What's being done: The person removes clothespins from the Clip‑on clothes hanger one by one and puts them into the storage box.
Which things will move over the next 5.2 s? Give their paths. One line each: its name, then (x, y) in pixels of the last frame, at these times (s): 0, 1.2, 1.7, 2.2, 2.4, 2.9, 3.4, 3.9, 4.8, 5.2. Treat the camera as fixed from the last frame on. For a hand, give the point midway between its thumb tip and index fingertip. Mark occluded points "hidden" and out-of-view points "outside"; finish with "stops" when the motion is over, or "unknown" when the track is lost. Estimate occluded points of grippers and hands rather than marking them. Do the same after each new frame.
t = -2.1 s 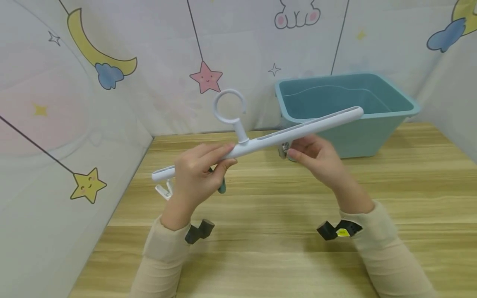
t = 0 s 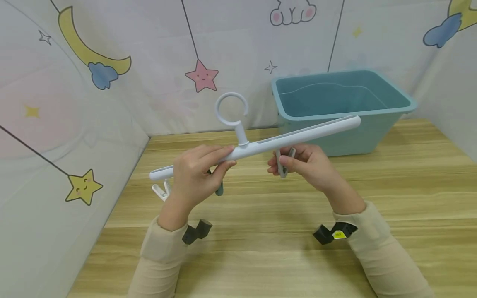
white clip-on clothes hanger: (245, 150) (245, 151) (246, 150) (248, 147) (248, 147) (237, 140) (232, 138) (233, 138) (234, 140) (236, 142)
gray clothespin: (283, 163) (285, 161) (291, 154) (293, 152) (293, 152) (304, 138) (325, 115) (325, 87) (314, 94) (313, 101)
left hand: (231, 155) (231, 156) (232, 155) (234, 153) (233, 153) (222, 148) (217, 146) (218, 146) (221, 148) (222, 149)
right hand: (271, 159) (270, 157) (274, 154) (277, 147) (277, 147) (287, 136) (304, 116) (316, 98) (306, 96) (304, 100)

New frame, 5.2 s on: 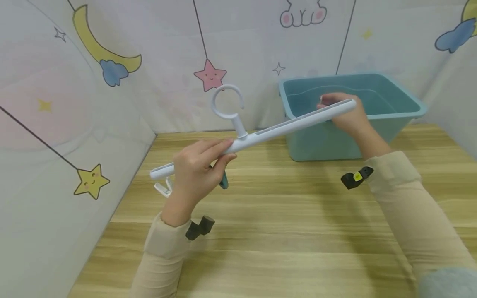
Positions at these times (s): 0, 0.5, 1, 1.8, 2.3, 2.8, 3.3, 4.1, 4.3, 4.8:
white clip-on clothes hanger: (244, 142) (247, 145) (252, 148) (262, 156) (270, 162) (274, 165) (276, 166) (295, 156) (307, 150) (331, 140)
white clothespin: (164, 189) (165, 189) (169, 189) (177, 189) (182, 190) (186, 190) (188, 190) (210, 172) (216, 167) (233, 152)
teal clothespin: hidden hidden hidden hidden hidden hidden hidden (223, 168) (237, 167) (252, 152)
left hand: (230, 148) (233, 150) (237, 153) (247, 160) (255, 165) (259, 167) (261, 167) (243, 152) (229, 143) (216, 136)
right hand: (312, 102) (332, 95) (345, 88) (294, 142) (278, 158) (273, 166) (273, 168) (291, 157) (303, 152) (323, 143)

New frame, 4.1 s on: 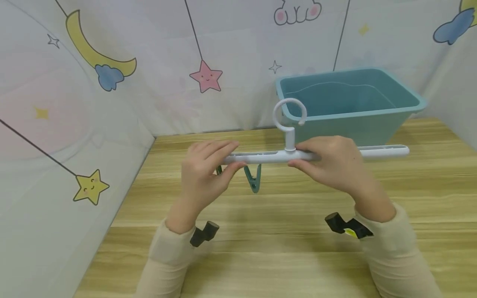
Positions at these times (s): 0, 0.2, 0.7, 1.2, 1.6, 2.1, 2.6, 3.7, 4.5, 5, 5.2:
white clip-on clothes hanger: (291, 156) (302, 149) (327, 139) (329, 138) (328, 139) (328, 139) (327, 139) (326, 142) stops
white clothespin: (206, 174) (211, 170) (229, 153) (230, 153) (232, 153) (232, 153) (230, 153) (225, 154) (222, 156) (219, 155) (218, 152)
teal clothespin: (219, 170) (233, 169) (248, 152) (250, 152) (249, 153) (249, 154) (248, 155) (245, 157) stops
left hand: (238, 153) (223, 145) (211, 138) (224, 144) (230, 147) (234, 151) (232, 152) (228, 150) (229, 150) (226, 147) (226, 147)
right hand: (287, 157) (299, 152) (319, 142) (322, 142) (322, 143) (321, 142) (320, 143) (322, 147) stops

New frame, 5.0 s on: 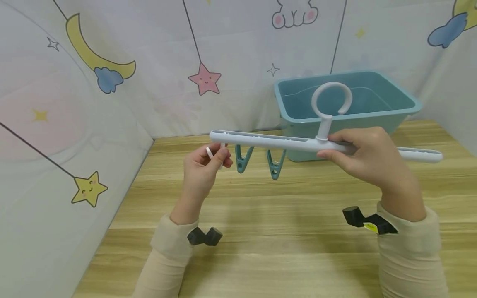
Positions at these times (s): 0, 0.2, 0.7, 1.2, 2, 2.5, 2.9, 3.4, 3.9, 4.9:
white clip-on clothes hanger: (320, 145) (320, 145) (319, 146) (324, 142) (346, 136) (356, 135) (367, 133) (370, 133) (373, 134) (375, 135)
white clothespin: (217, 156) (216, 154) (215, 155) (216, 151) (236, 136) (255, 116) (274, 108) (295, 97) (303, 97) hidden
teal clothespin: (242, 160) (242, 160) (241, 159) (254, 161) (270, 152) (276, 149) (284, 145) (286, 148) (289, 148) (291, 149)
left hand: (224, 149) (224, 149) (221, 148) (223, 144) (242, 133) (257, 121) (275, 112) (298, 102) (304, 102) (307, 102)
right hand: (317, 152) (317, 152) (315, 152) (320, 147) (341, 143) (354, 141) (360, 138) (366, 141) (368, 141) (371, 142)

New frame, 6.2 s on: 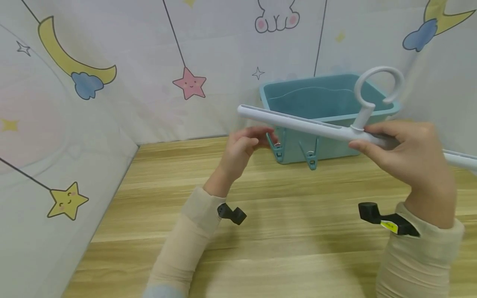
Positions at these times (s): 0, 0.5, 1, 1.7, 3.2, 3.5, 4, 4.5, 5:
white clip-on clothes hanger: (356, 135) (350, 135) (344, 137) (344, 138) (345, 136) (345, 135) (343, 134) (347, 131) (358, 127)
teal clothespin: (277, 148) (276, 150) (273, 152) (272, 152) (267, 139) (269, 137) (272, 132) stops
left hand: (261, 136) (269, 144) (276, 147) (275, 146) (274, 140) (271, 134) (268, 128) (271, 130) (273, 128)
right hand: (349, 141) (347, 143) (342, 143) (338, 144) (340, 142) (339, 140) (338, 140) (343, 137) (352, 133)

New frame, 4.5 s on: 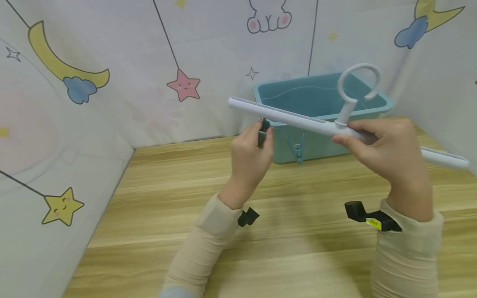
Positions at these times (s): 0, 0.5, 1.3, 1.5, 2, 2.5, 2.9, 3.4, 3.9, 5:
white clip-on clothes hanger: (339, 130) (350, 126) (357, 125) (358, 125) (353, 126) (351, 128) (351, 128) (350, 129) (348, 129) (344, 128)
teal clothespin: (263, 132) (263, 130) (264, 110) (263, 108) (271, 98) (281, 99) hidden hidden hidden hidden
left hand: (264, 130) (267, 128) (271, 112) (272, 107) (274, 99) (279, 100) (283, 103) (283, 105) (279, 116) (288, 138)
right hand: (335, 136) (345, 132) (353, 131) (352, 130) (348, 132) (345, 132) (347, 135) (346, 136) (344, 136) (338, 133)

